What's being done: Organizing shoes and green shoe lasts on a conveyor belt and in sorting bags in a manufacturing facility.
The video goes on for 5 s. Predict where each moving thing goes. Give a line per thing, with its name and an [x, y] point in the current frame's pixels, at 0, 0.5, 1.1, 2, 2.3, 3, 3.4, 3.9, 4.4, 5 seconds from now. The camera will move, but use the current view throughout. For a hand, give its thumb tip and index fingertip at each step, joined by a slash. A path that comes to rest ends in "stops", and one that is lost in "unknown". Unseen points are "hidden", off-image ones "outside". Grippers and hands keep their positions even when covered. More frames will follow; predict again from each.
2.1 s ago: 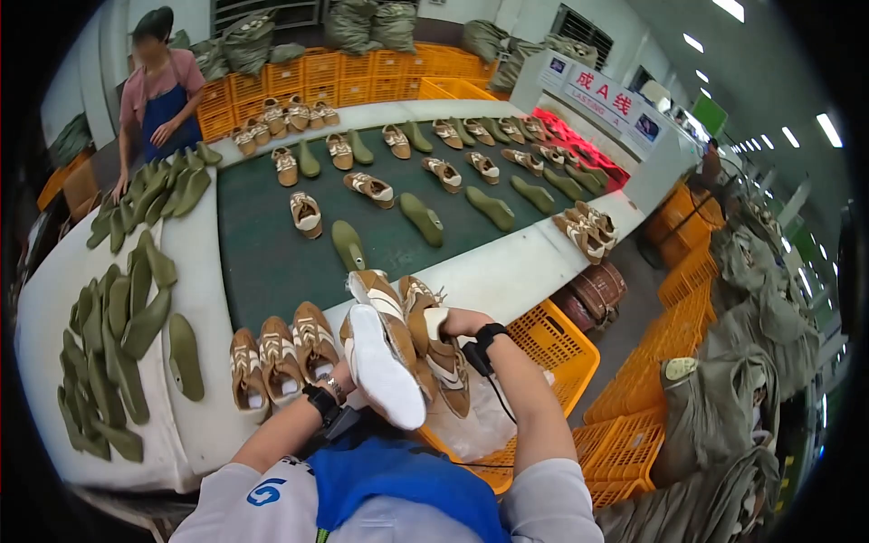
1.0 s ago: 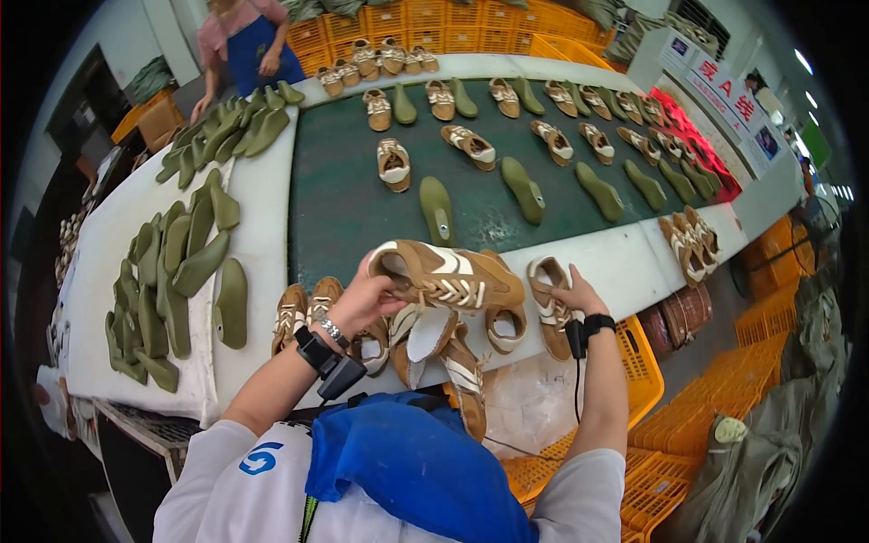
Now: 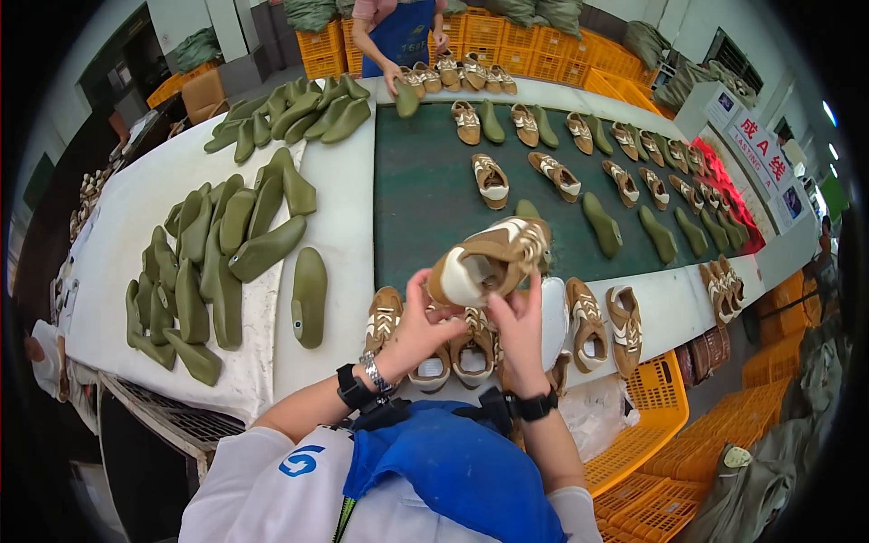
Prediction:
brown sneaker with white stripes: [492, 262] [450, 267] [325, 151] [325, 151] [325, 151] [325, 151] [325, 151] [325, 151] [325, 151] hidden
brown sneaker with white stripes: hidden hidden [539, 401] [342, 181] [334, 173] stops
brown sneaker with white sole: [551, 323] [551, 323] [551, 323] [551, 323] [558, 348] [525, 357] [474, 302] [485, 315] [557, 340] [525, 330]
brown sneaker with white stripes: [514, 344] [514, 344] [514, 344] [514, 344] [514, 344] [514, 344] [514, 344] [575, 324] [574, 314] [567, 344]
left hand: [462, 320]/[436, 270] [416, 278]/[413, 257] [432, 250]/[437, 245] [319, 200]/[318, 207] [359, 238]/[361, 234] [511, 305]/[537, 334] [474, 311]/[472, 285] [487, 323]/[486, 303] [515, 322]/[527, 333] [496, 356]/[495, 341]
right hand: [493, 295]/[532, 266] [482, 322]/[496, 287] [554, 402]/[554, 392] [581, 377]/[591, 357] [545, 373]/[573, 345] [557, 347]/[564, 338] [557, 339]/[562, 329] [600, 350]/[605, 335] [624, 313]/[608, 306] [567, 373]/[587, 346]

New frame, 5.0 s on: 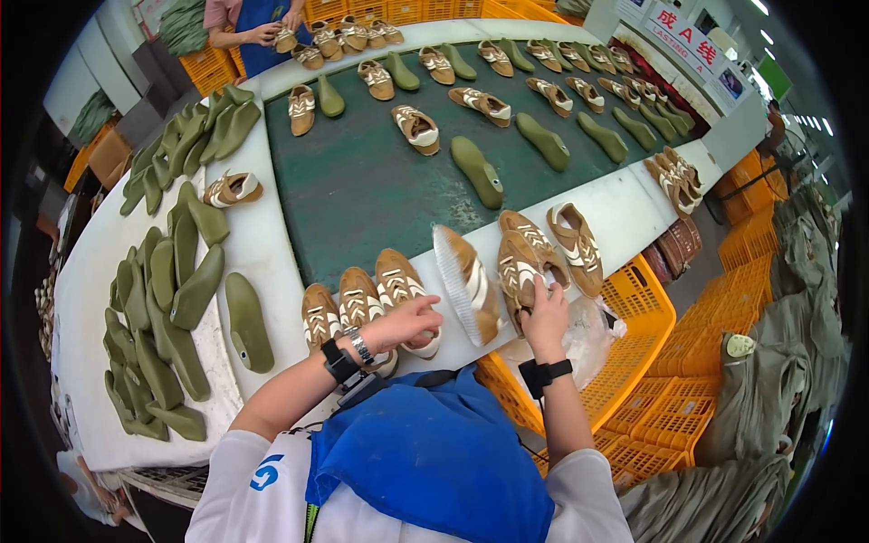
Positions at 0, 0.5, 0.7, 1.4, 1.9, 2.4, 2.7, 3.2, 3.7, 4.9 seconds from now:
brown sneaker with white stripes: [576, 247] [576, 247] [576, 247] [546, 208] [326, 248] [254, 247] [208, 194] [213, 186] stops
brown sneaker with white stripes: [535, 244] [540, 252] [536, 255] [520, 263] stops
brown sneaker with white sole: [466, 282] [432, 275] stops
brown sneaker with white stripes: [517, 282] [490, 287] stops
green shoe last: [248, 322] [248, 322] [248, 322] [248, 322] [248, 322] [248, 322] [248, 322] [244, 317] [242, 324] [409, 197]
green shoe last: [186, 356] [186, 356] [186, 356] [186, 356] [186, 356] [186, 356] [186, 356] [186, 356] [190, 347] [245, 265]
left hand: [441, 320]/[439, 302] [437, 332]/[441, 302] [433, 311]/[439, 272] [384, 309]/[391, 289] [337, 286]/[346, 252] [243, 268]/[257, 252] [204, 215]/[215, 218] [258, 349]/[264, 338] [219, 373]/[187, 366] [235, 281]/[254, 275]
right hand: [528, 311]/[540, 278] [548, 299]/[552, 290] [541, 308]/[542, 295] [558, 221]/[553, 218] [407, 260]/[387, 242] [419, 298]/[415, 292] [397, 310]/[393, 302] [268, 345]/[264, 313] [278, 346]/[256, 310] [428, 224]/[419, 191]

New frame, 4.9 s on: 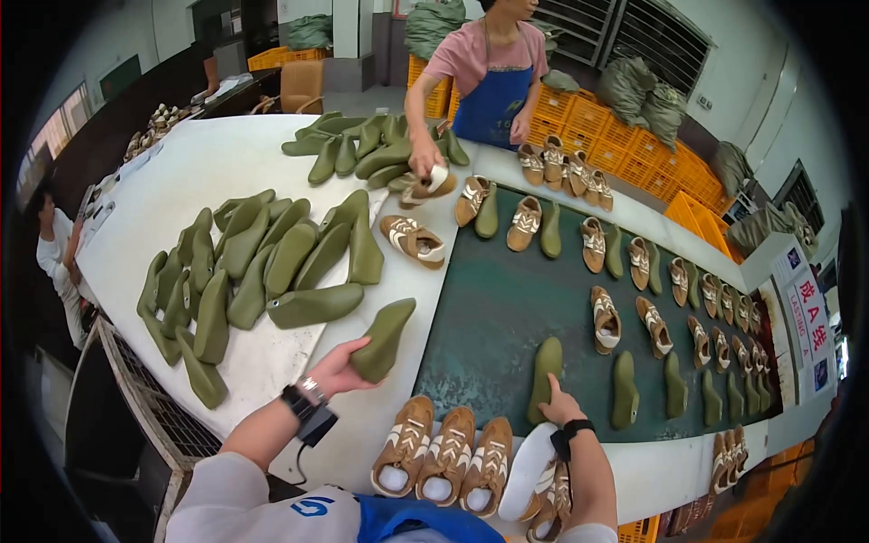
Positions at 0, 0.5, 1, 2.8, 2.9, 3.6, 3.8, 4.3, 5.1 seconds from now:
brown sneaker with white stripes: [447, 456] [447, 456] [447, 456] [530, 318] [531, 318] [536, 329] stops
green shoe last: [546, 377] [548, 378] [555, 355] [570, 387] stops
green shoe last: [384, 339] [396, 223] stops
green shoe last: [315, 305] [315, 305] [332, 309] [317, 388] [317, 389] [325, 380] [355, 376] [464, 353] [494, 369]
left hand: [363, 341]/[380, 346] [396, 250]/[390, 246] [317, 339]/[313, 297] [331, 411]/[330, 369] [331, 414]/[329, 371] [292, 330]/[320, 326] [334, 366]/[354, 361] [328, 388]/[336, 378] [388, 459]/[382, 438]
right hand: [541, 406]/[553, 374] [545, 413]/[559, 379] [554, 382]/[570, 356] [529, 344]/[533, 329] [528, 345]/[534, 327] [380, 418]/[390, 375] [411, 385]/[405, 374] [486, 377]/[470, 380] [495, 381]/[511, 374]

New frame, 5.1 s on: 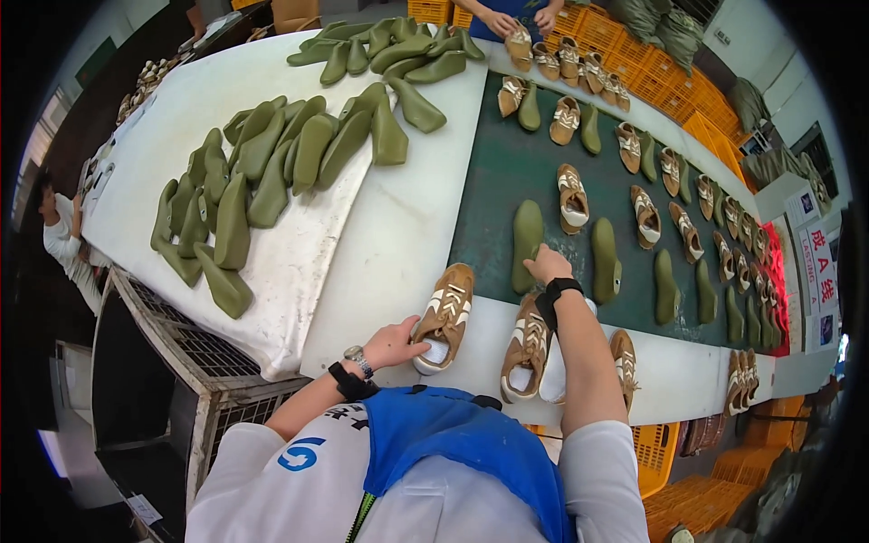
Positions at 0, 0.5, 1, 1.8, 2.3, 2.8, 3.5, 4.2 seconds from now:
brown sneaker with white stripes: [443, 318] [465, 274] [501, 177] [518, 176] stops
green shoe last: [223, 282] [223, 282] [223, 282] [225, 270] [347, 308] [442, 262] [435, 277] [442, 272]
green shoe last: [232, 221] [232, 221] [232, 221] [232, 221] [232, 221] [229, 238] [319, 278] [319, 278]
left hand: [425, 345]/[416, 325] [441, 299]/[436, 286] [419, 328]/[418, 311] [251, 283]/[211, 282] [313, 331]/[330, 304] [249, 242]/[209, 240] [330, 298]/[348, 305] [291, 161]/[303, 159]
right hand: [527, 259]/[542, 253] [456, 324]/[460, 314] [510, 210]/[513, 195] [470, 374]/[461, 352] [353, 323]/[344, 322] [437, 293]/[462, 249] [447, 305]/[452, 264] [444, 306]/[458, 272]

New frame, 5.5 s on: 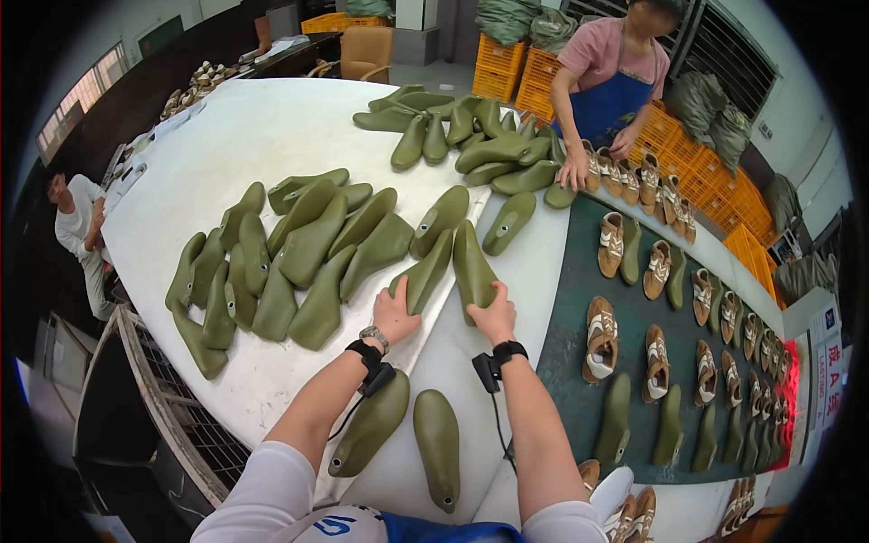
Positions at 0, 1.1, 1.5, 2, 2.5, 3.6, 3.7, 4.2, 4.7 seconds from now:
green shoe last: [437, 448] [437, 448] [437, 448] [437, 448] [461, 467] stops
green shoe last: [371, 424] [371, 424] [371, 424] [362, 416] [412, 455] stops
green shoe last: [424, 274] [471, 355] [480, 342] [466, 359] stops
green shoe last: [472, 269] [511, 343] [523, 337] [514, 358] stops
green shoe last: [440, 220] [440, 218] [453, 312] [435, 338] stops
green shoe last: [377, 254] [377, 254] [377, 254] [377, 254] [377, 254] [374, 245] [379, 253] [396, 348] [397, 348]
left hand: [415, 316]/[403, 276] [428, 228]/[425, 213] [436, 337]/[430, 326] [351, 451]/[351, 414] [345, 358]/[330, 322] [365, 283]/[348, 261] [359, 280]/[345, 259] [424, 289]/[415, 275] [333, 269]/[309, 248]
right hand: [472, 307]/[496, 283] [463, 375]/[482, 356] [476, 351]/[496, 339] [452, 514]/[463, 474] [442, 519]/[454, 480] [458, 377]/[479, 357] [459, 377]/[481, 356] [454, 373]/[473, 354] [460, 375]/[481, 355]

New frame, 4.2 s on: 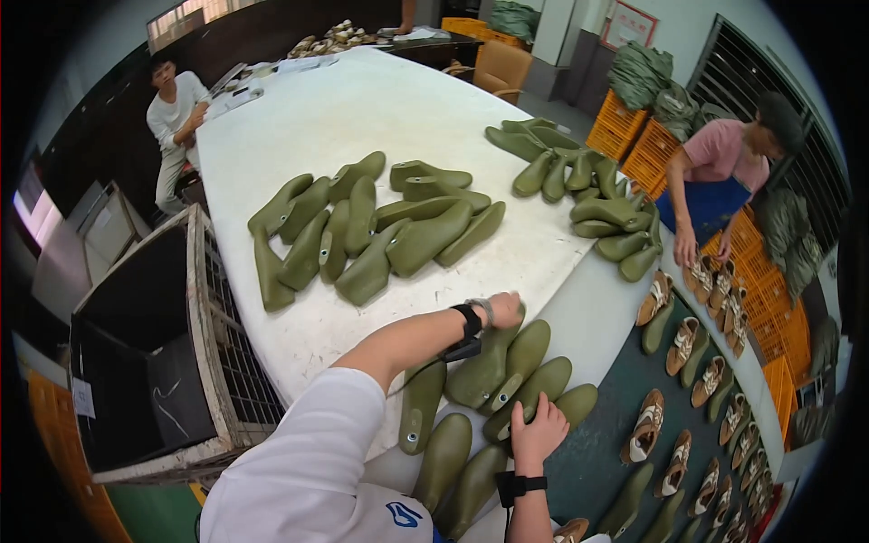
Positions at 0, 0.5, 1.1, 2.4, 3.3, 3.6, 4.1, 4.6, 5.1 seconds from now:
green shoe last: [428, 238] [447, 248] [464, 232] [448, 368] stops
green shoe last: [471, 233] [471, 233] [471, 233] [452, 324] [464, 326] stops
green shoe last: [360, 214] [360, 214] [360, 214] [360, 214] [402, 229] [422, 304] [419, 314] stops
green shoe last: [369, 265] [369, 265] [369, 265] [369, 265] [369, 265] [395, 344] [398, 353] stops
green shoe last: [411, 210] [411, 210] [411, 210] [411, 210] [464, 224] [500, 240] stops
green shoe last: [429, 175] [429, 175] [429, 175] [429, 175] [429, 175] [429, 175] [429, 175] [429, 175] [503, 201]
left hand: [521, 320]/[514, 304] [443, 267]/[427, 238] [506, 251]/[491, 225] [447, 329]/[445, 306] [388, 260]/[387, 226] [385, 326]/[410, 297] [404, 295]/[417, 258] [407, 183]/[410, 165] [487, 209]/[489, 194]
right hand: [519, 407]/[543, 395] [522, 410]/[548, 399] [516, 419]/[544, 406] [544, 408]/[563, 397] [540, 410]/[562, 399] [537, 407]/[557, 397] [538, 398]/[557, 390] [538, 418]/[560, 403] [536, 421]/[558, 407]

